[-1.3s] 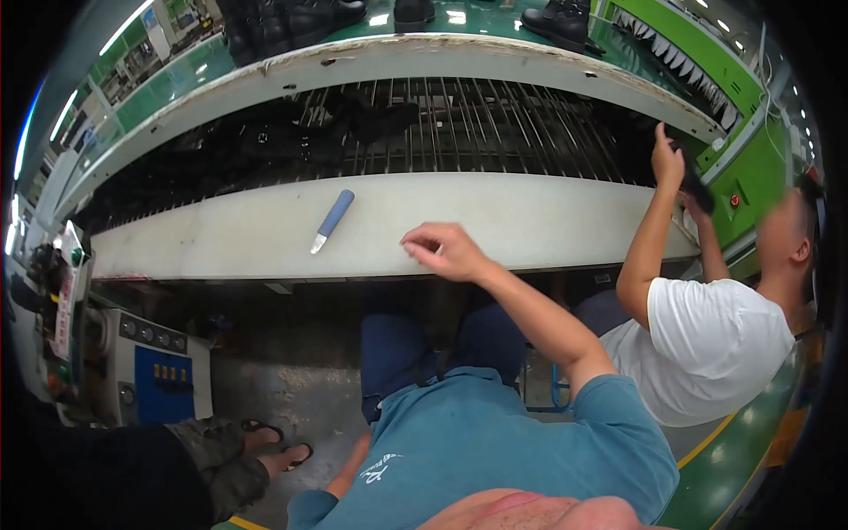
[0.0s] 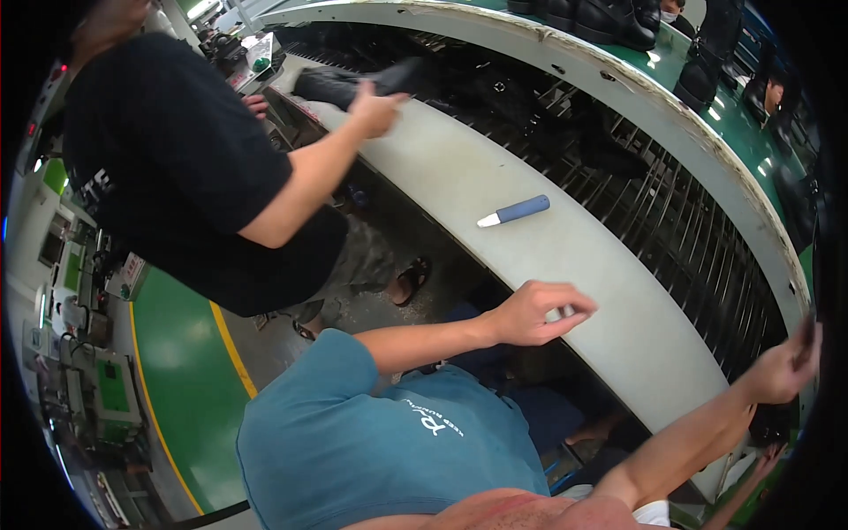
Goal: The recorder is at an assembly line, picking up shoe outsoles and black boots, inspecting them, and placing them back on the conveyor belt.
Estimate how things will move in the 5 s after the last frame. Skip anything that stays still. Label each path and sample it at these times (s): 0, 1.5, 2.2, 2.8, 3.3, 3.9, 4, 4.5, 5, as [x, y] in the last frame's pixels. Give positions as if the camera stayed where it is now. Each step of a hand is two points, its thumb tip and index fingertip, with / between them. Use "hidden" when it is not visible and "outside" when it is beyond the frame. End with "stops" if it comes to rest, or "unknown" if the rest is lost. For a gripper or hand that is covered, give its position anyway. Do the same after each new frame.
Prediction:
black rubber outsole: [804, 338] [599, 300] [603, 296] stops
black quilted buckle boot: hidden hidden [704, 302] [696, 328] [668, 314] [669, 316] [653, 321] [598, 379] [611, 396]
left hand: [577, 321]/[589, 309] [614, 265]/[621, 254] [671, 352]/[708, 266] [706, 340]/[736, 318] [694, 286]/[700, 249] [652, 331]/[659, 311] [639, 338]/[647, 313] [639, 378]/[675, 318] [676, 349]/[703, 311]
right hand: [788, 319]/[799, 319] [775, 344]/[781, 347] [723, 302]/[709, 308] [725, 334]/[708, 329] [655, 350]/[640, 354] [651, 351]/[657, 354] [661, 355]/[658, 347] [649, 332]/[660, 311] [646, 356]/[663, 332]

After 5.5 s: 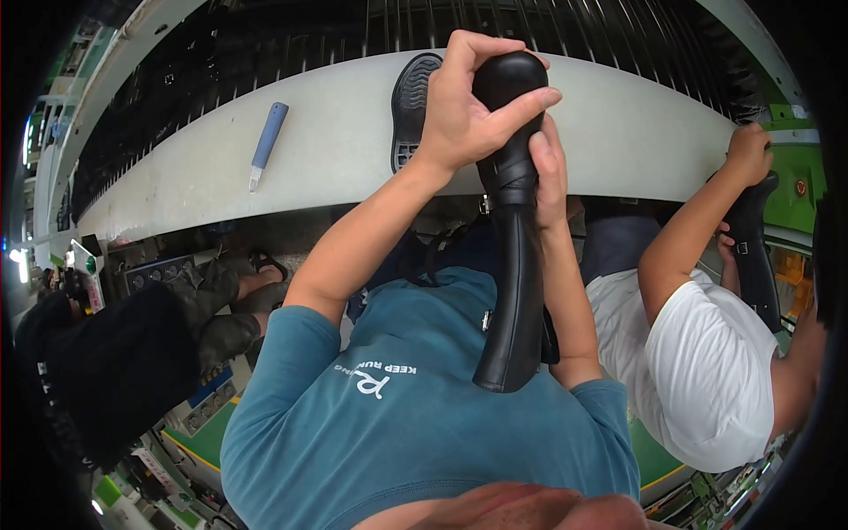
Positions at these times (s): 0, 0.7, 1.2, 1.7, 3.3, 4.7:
black rubber outsole: [411, 114] [417, 118] [359, 100] [357, 118] [356, 133] [407, 183]
black quilted buckle boot: [514, 219] [561, 209] [480, 252] [475, 263] [447, 296] [465, 283]
left hand: [548, 101]/[512, 48] [434, 57]/[418, 45] [416, 94]/[416, 41] [443, 123]/[432, 59] [409, 172]/[382, 109] [383, 237]/[373, 186]
right hand: [533, 135]/[517, 101] [565, 115]/[502, 116] [498, 160]/[453, 138] [491, 169]/[447, 152] [453, 208]/[427, 170] [483, 218]/[463, 181]

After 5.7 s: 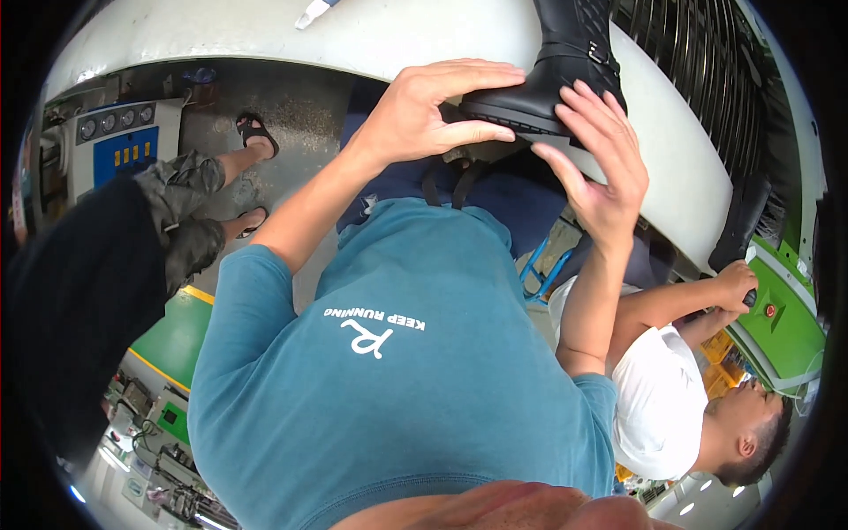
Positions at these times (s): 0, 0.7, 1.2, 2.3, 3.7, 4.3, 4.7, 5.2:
black rubber outsole: [517, 127] [542, 122] [549, 118] [657, 60] [594, 72] [534, 136] [544, 137] [526, 92]
black quilted buckle boot: [572, 46] [575, 58] [579, 56] [599, 10] [523, 51] [510, 39] [520, 41] [553, 24]
left hand: [502, 137]/[520, 80] [535, 127]/[551, 86] [553, 119]/[561, 83] [647, 60]/outside [512, 70]/[578, 50] [521, 152]/[535, 69] [525, 145]/[538, 72] [495, 99]/[489, 39]
right hand: [546, 145]/[567, 100] [571, 124]/[589, 104] [610, 93]/[625, 73] [720, 74]/outside [572, 136]/[625, 70] [558, 139]/[576, 139] [572, 156]/[599, 74] [569, 132]/[599, 85]

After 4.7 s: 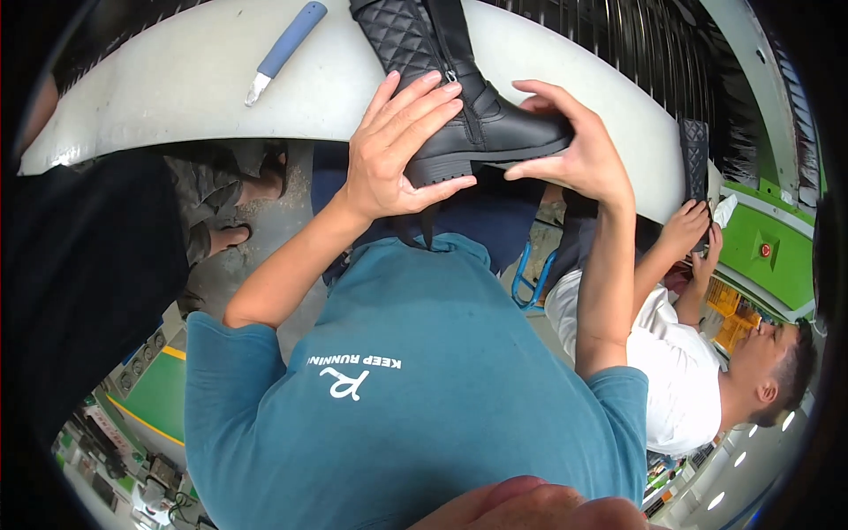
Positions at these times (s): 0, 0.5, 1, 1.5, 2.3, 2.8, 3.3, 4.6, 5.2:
black rubber outsole: [484, 160] [454, 125] [470, 124] [477, 181] outside hidden hidden hidden hidden
black quilted buckle boot: [444, 73] [470, 47] [466, 45] [477, 55] hidden hidden hidden hidden hidden
left hand: [467, 174]/[460, 103] [429, 138]/[409, 84] [463, 130]/[451, 101] [445, 173]/[444, 150] [400, 100]/[395, 88] [401, 96]/[398, 89] [403, 98]/[400, 93] [532, 72]/[523, 42] [532, 72]/[525, 26]
right hand: [515, 171]/[522, 85] [502, 152]/[516, 101] [484, 134]/[496, 103] [491, 103]/[502, 64] unknown

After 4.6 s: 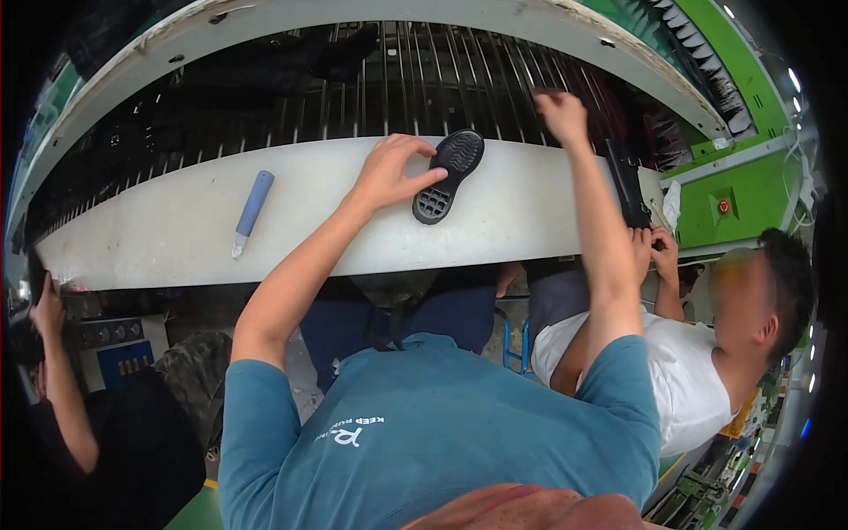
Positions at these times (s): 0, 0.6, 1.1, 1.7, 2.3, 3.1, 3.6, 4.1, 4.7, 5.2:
black rubber outsole: [447, 178] [440, 181] [440, 182] [423, 176] [394, 179] stops
black quilted buckle boot: hidden hidden hidden [535, 100] [520, 181] [507, 189] [508, 253] [498, 261] [493, 275] [514, 292]
left hand: [433, 174]/[421, 152] [433, 174]/[418, 139] [436, 174]/[421, 140] [409, 164]/[411, 145] [525, 193]/[510, 154] [510, 158]/[487, 168] [493, 314]/[499, 297] [505, 304]/[511, 221] [495, 269]/[521, 201] [512, 292]/[540, 237]
right hand: [524, 91]/[530, 92] [624, 131]/[630, 134] [606, 102]/[614, 95] [587, 87]/[577, 90] [587, 152]/[547, 162] [525, 209]/[518, 204] [516, 210]/[507, 195] [476, 196]/[447, 205] [493, 188]/[469, 185] [491, 190]/[469, 188]

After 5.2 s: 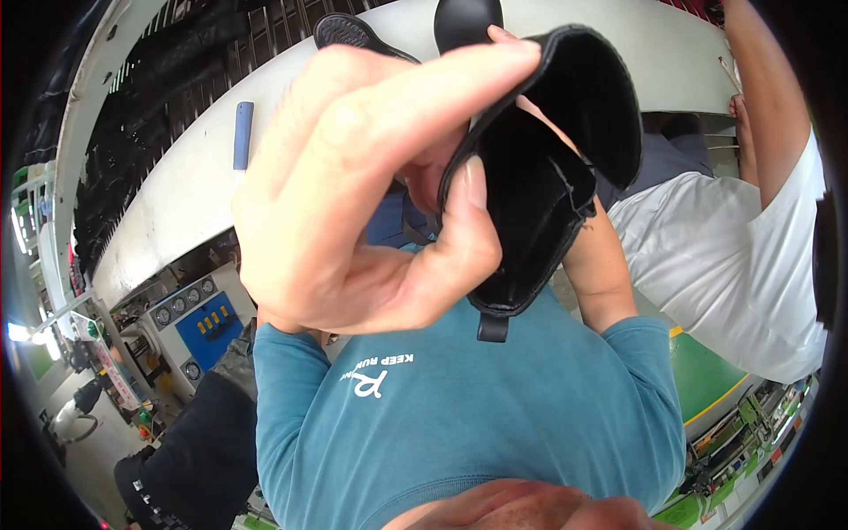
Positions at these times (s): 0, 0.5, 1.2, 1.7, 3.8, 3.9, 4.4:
black rubber outsole: [355, 37] [355, 37] [372, 47] [351, 72] [290, 97] [289, 97] [279, 114]
black quilted buckle boot: [537, 159] [552, 148] [628, 132] [549, 181] [457, 227] [457, 226] [458, 239]
left hand: [475, 161]/[484, 41] [515, 217]/[516, 59] [318, 2]/outside [319, 7]/outside [383, 97]/[338, 42] [382, 98]/[337, 43] [385, 117]/[331, 57]
right hand: [493, 29]/[469, 35] [499, 26]/[467, 28] [575, 18]/[469, 27] [524, 75]/[438, 101] [459, 123]/[399, 127] [458, 123]/[398, 127] [455, 136]/[397, 135]

